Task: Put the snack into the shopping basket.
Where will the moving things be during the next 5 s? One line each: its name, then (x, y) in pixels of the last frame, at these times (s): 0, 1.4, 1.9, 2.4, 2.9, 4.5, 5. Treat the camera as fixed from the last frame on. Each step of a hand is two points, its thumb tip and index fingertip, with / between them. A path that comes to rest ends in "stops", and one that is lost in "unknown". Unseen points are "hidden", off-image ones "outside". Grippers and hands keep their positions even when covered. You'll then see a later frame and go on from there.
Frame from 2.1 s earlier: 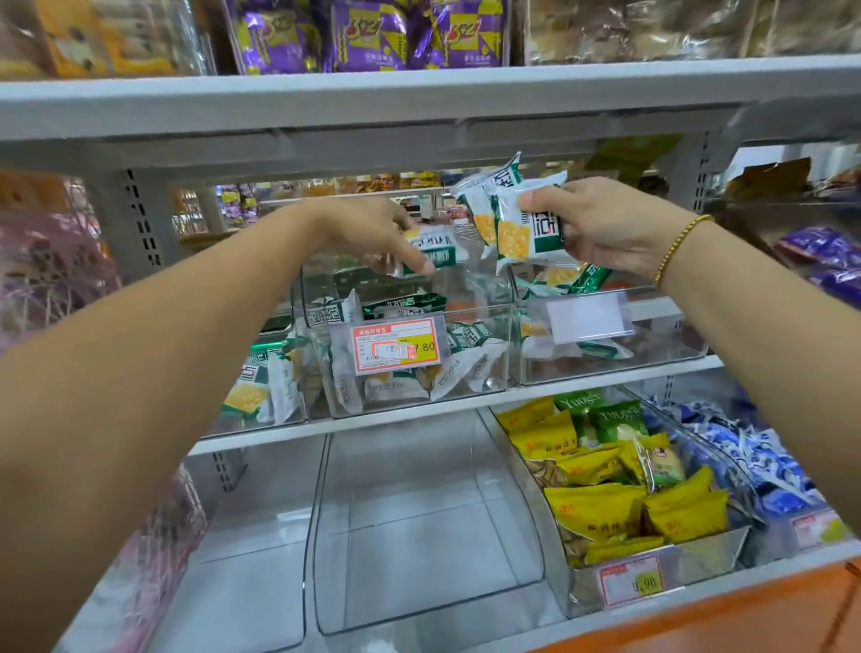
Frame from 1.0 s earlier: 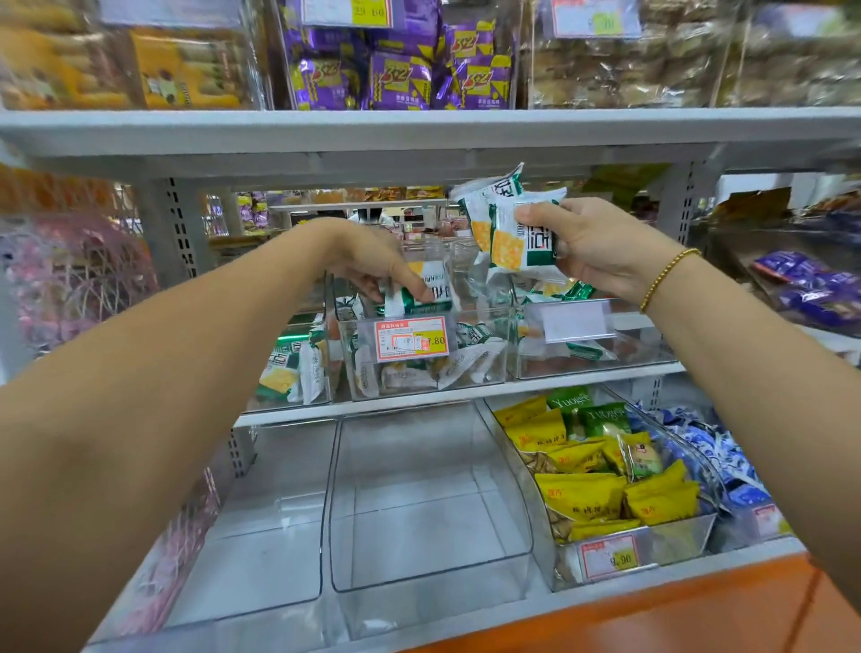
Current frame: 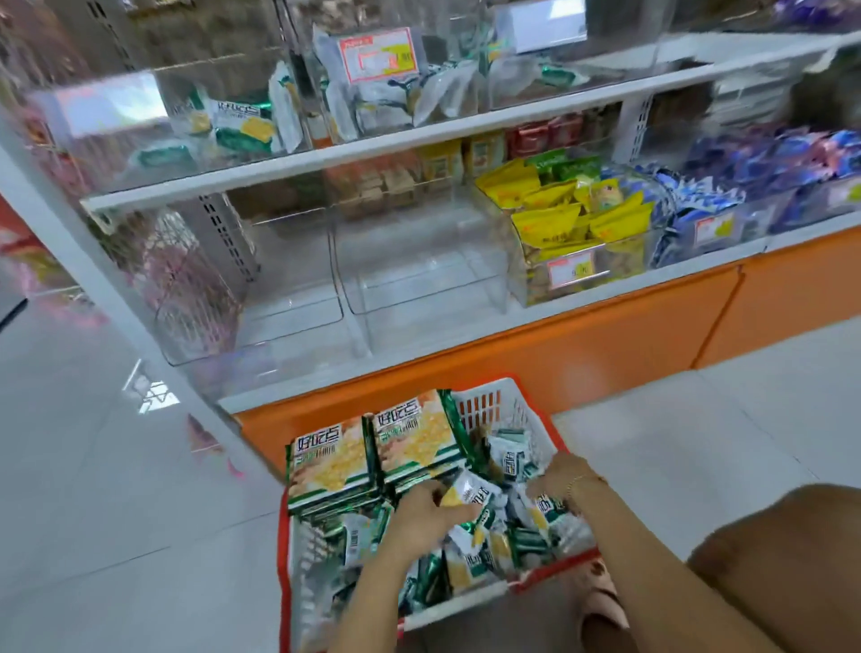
bunch of small white-green cracker packets: hidden hidden hidden (511, 0) (505, 16) outside outside
left hand: (486, 505)/(460, 498) (422, 29)/outside stops

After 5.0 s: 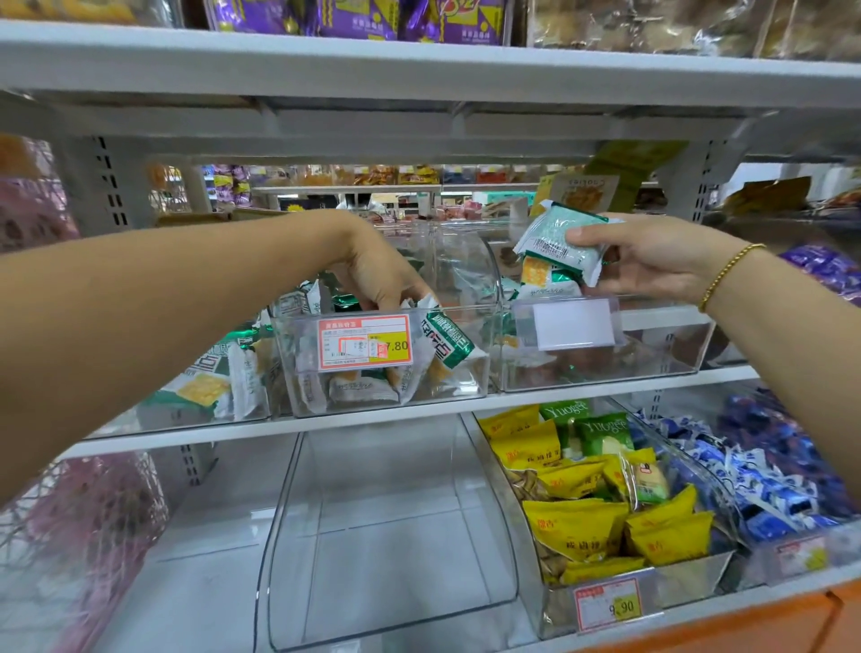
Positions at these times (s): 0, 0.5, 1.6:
bunch of small white-green cracker packets: (560, 246) (547, 213) outside
bunch of small white-green cracker packets: hidden (433, 296) outside
right hand: (564, 241)/(557, 232) (548, 205)/(544, 198) outside

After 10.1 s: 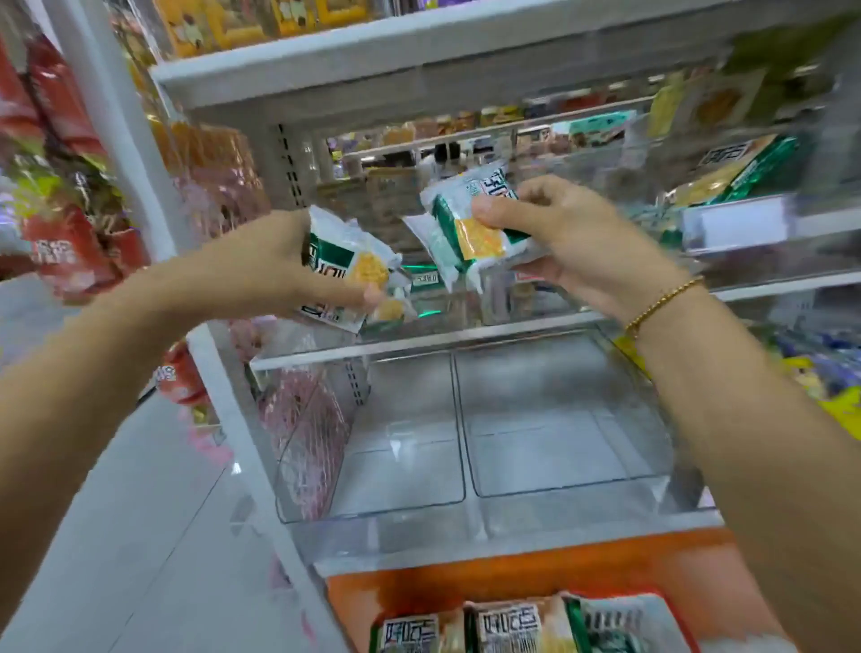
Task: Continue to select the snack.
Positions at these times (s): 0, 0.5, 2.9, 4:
bunch of small white-green cracker packets: (471, 225) outside hidden hidden
bunch of small white-green cracker packets: (350, 269) outside hidden hidden
small white-green cracker packets: (378, 307) (378, 307) (393, 302) (654, 129)
left hand: (395, 295)/(367, 279) outside (335, 318)/(311, 249) (489, 249)/(503, 229)
right hand: (468, 207)/(497, 203) outside (388, 297)/(388, 293) (645, 137)/(631, 124)

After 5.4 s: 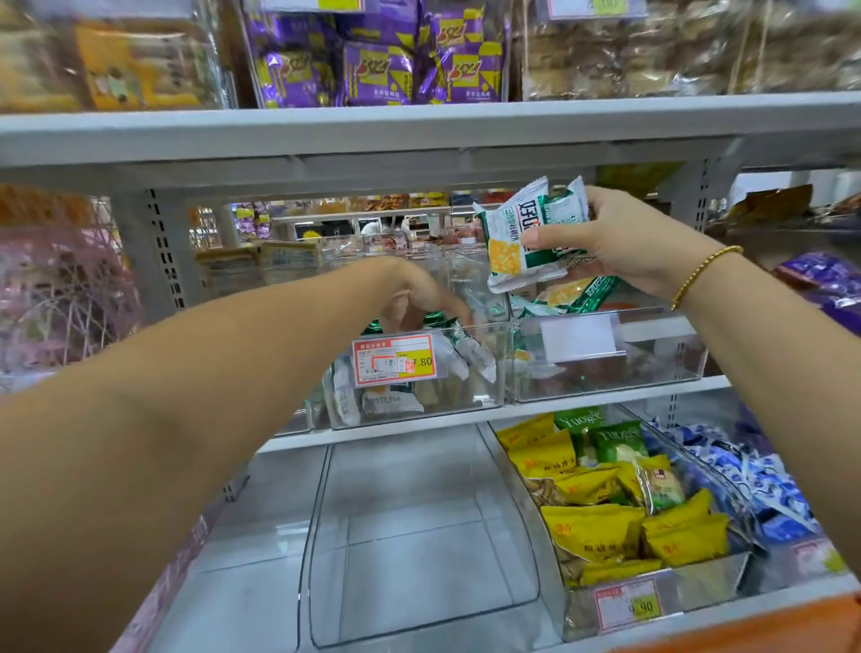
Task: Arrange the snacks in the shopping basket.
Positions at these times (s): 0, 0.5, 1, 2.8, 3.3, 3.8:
small white-green cracker packets: (531, 236) (516, 309) outside hidden hidden hidden
bunch of small white-green cracker packets: (457, 347) (427, 609) outside hidden hidden hidden
large green biscuit pack: (271, 366) (271, 366) (271, 366) hidden hidden (223, 228)
large green biscuit pack: (405, 322) (405, 322) hidden hidden hidden (389, 248)
right hand: (519, 241)/(523, 220) (513, 325)/(491, 286) outside unknown

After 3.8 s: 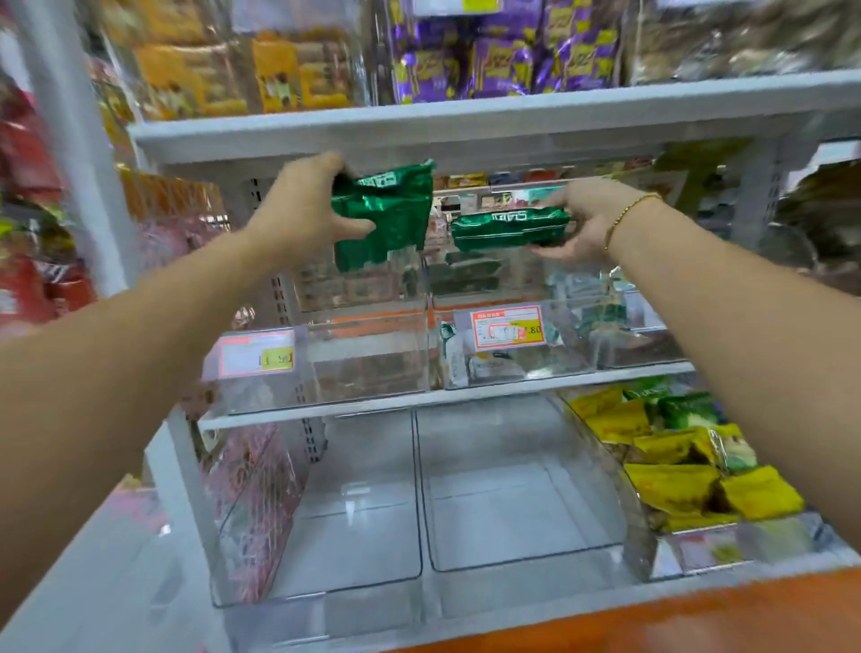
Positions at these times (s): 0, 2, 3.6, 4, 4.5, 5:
large green biscuit pack: (383, 213) outside outside hidden hidden hidden
large green biscuit pack: (509, 228) outside outside hidden hidden hidden
left hand: (373, 221)/(352, 182) outside (440, 480)/(421, 502) (583, 308)/(561, 298) (568, 301)/(576, 303) (550, 312)/(548, 295)
right hand: (534, 218)/(529, 218) outside (556, 457)/(588, 476) (662, 252)/(669, 236) unknown

